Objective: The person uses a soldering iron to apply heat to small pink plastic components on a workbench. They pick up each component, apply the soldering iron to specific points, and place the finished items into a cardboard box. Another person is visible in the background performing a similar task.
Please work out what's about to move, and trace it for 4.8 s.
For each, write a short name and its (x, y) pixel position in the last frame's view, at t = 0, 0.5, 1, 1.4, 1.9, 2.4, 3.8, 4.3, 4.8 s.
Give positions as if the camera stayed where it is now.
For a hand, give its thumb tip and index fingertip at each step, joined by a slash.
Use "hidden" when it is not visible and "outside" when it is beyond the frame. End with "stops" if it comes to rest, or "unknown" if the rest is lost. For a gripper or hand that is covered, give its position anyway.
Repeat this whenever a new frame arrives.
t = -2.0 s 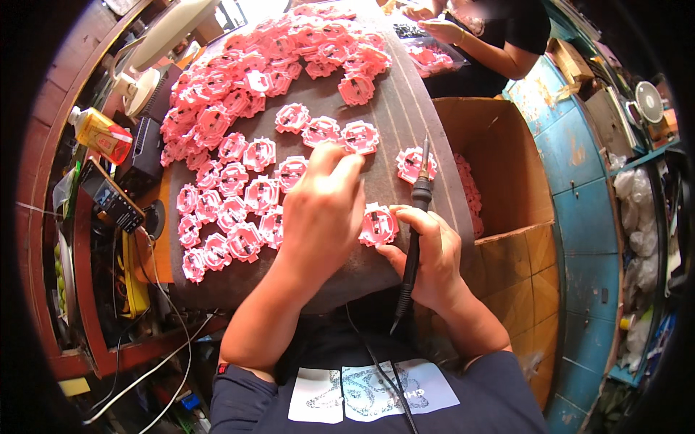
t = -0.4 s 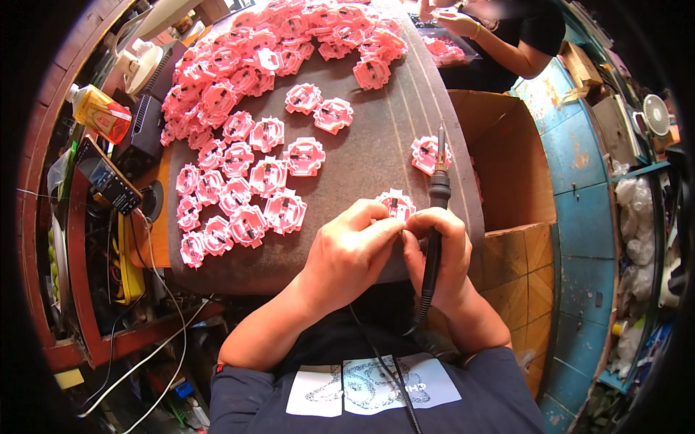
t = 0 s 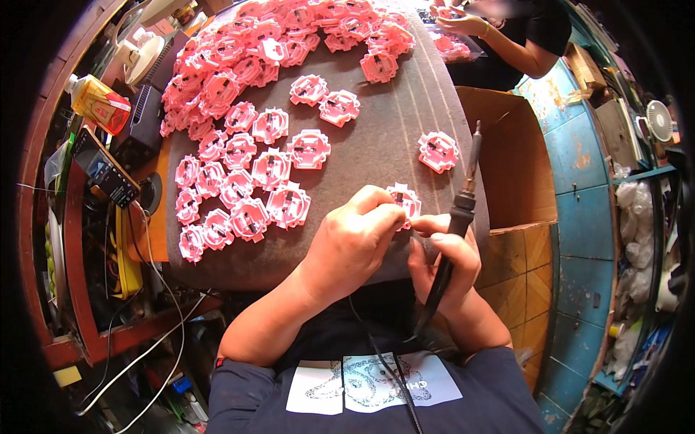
black soldering iron: (459, 217) (445, 211) (440, 215) (459, 241) (441, 278) (443, 278) (445, 194) stops
right hand: (411, 239)/(433, 231) (406, 235)/(421, 224) (404, 238)/(420, 226) (429, 293)/(455, 246) (432, 301)/(443, 280) (435, 302)/(444, 282) (398, 232)/(425, 193) stops

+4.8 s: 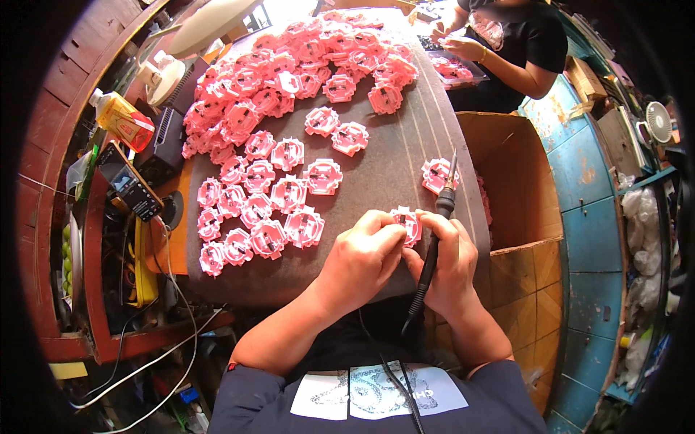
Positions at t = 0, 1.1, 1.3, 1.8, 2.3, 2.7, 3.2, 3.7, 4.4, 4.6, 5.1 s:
black soldering iron: (442, 215) (451, 217) (447, 217) (452, 215) (444, 231) (456, 244) (447, 290) (444, 292) (443, 293) (442, 293) (465, 233)
pink plastic component: (404, 227) (472, 188) stops
pink plastic component: (350, 138) (407, 223) (406, 224) stops
right hand: (404, 247)/(423, 215) (415, 241)/(432, 228) (416, 241)/(429, 227) (419, 243)/(435, 224) (411, 253)/(424, 244) (420, 285)/(437, 257) (442, 316)/(450, 294) (441, 317)/(448, 296) (441, 316)/(446, 296) (442, 318)/(448, 298) (436, 260)/(443, 244)

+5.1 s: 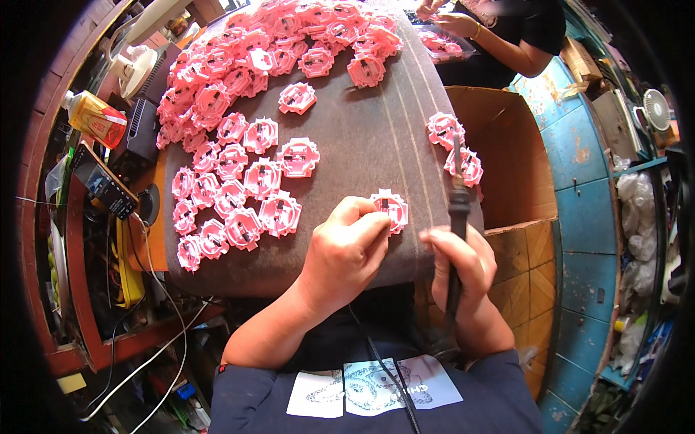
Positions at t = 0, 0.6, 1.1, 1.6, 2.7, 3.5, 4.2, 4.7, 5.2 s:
black soldering iron: (458, 217) (427, 195) (425, 193) (425, 190) (444, 198) (431, 198) (424, 214) (444, 255) (436, 282)
pink plastic component: (388, 212) (388, 211) (387, 211) (389, 212) (445, 166) stops
pink plastic component: (296, 98) (296, 98) (296, 98) (296, 98) (384, 211) stops
left hand: (384, 232)/(390, 220) (386, 232)/(391, 221) (385, 231)/(391, 220) (384, 232)/(390, 216) (368, 238)/(384, 218) (384, 237)/(391, 223) stops
right hand: (426, 246)/(434, 229) (390, 239)/(408, 201) (391, 237)/(405, 197) (390, 235)/(405, 196) (410, 237)/(426, 210) (399, 234)/(408, 213) (392, 248)/(400, 234) (436, 307)/(456, 258) (435, 304)/(444, 290)

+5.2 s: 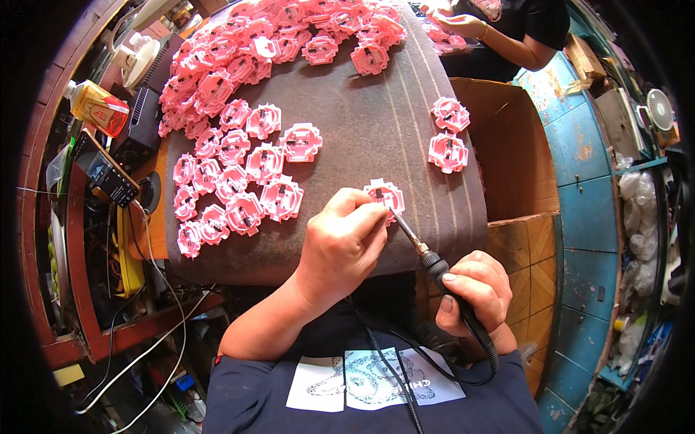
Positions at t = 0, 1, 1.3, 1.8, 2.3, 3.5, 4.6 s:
black soldering iron: (439, 269) (448, 260) (451, 242) (440, 266) (438, 267) (431, 181) (417, 180)
right hand: (437, 292)/(447, 277) (446, 290)/(459, 270) (438, 278)/(458, 253) (441, 287)/(452, 272) (441, 286)/(449, 273) (399, 231)/(411, 191) (386, 226)/(399, 189)

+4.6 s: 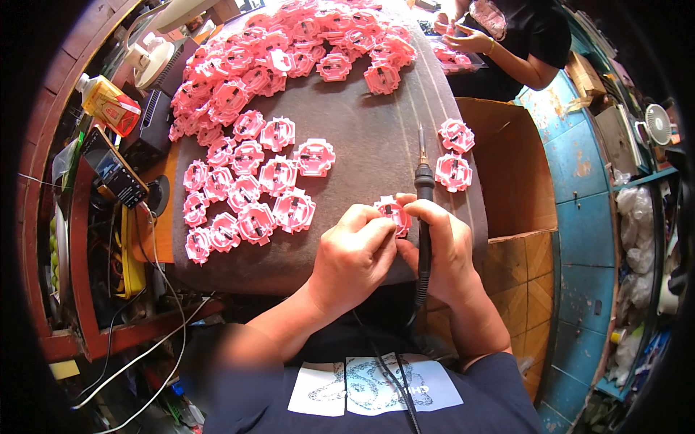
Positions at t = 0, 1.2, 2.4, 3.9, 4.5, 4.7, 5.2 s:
black soldering iron: (425, 197) (400, 217) (422, 229) (406, 297) (426, 276) (432, 241) (402, 206)
pink plastic component: (392, 216) (432, 183) stops
pink plastic component: (293, 209) (359, 218) (363, 225) stops
left hand: (392, 237)/(396, 224) (353, 243)/(361, 219) (367, 243)/(372, 232) stops
right hand: (393, 241)/(408, 205) (368, 254)/(378, 239) (383, 253)/(397, 246) (403, 317)/(403, 308) (411, 306)/(424, 288) (405, 270)/(409, 252) (368, 251)/(385, 214)

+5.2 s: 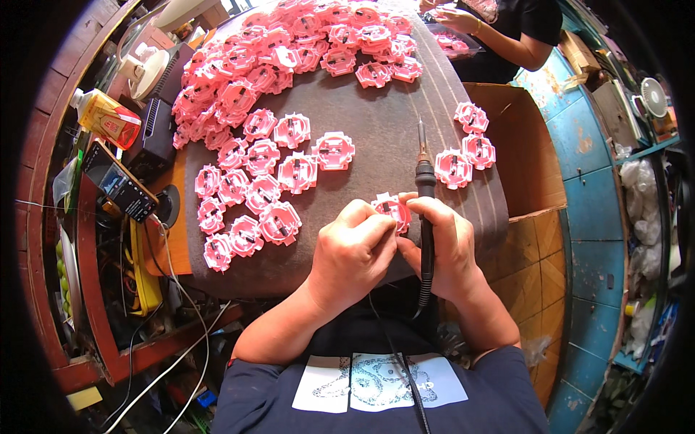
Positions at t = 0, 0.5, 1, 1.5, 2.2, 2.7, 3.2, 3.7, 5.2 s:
black soldering iron: (426, 193) (425, 194) (423, 193) (470, 174) (420, 200) (427, 201) (420, 217) (414, 204) (430, 287)
pink plastic component: (391, 213) (390, 213) (390, 216) (425, 172) stops
pink plastic component: (333, 151) (333, 151) (333, 151) (362, 170) (381, 216) stops
left hand: (393, 232)/(396, 224) (392, 232)/(397, 223) (389, 230)/(389, 216) (369, 192)/(368, 183) (381, 243)/(386, 224) (386, 239)/(389, 229) (383, 240)/(387, 229) (382, 240)/(387, 228) (379, 237)/(381, 230)
right hand: (394, 241)/(410, 202) (395, 238)/(410, 200) (393, 235)/(408, 197) (432, 205)/(451, 174) (396, 235)/(403, 214) (401, 232)/(411, 212) (393, 245)/(400, 233) (393, 244)/(394, 214) (429, 308)/(427, 295)

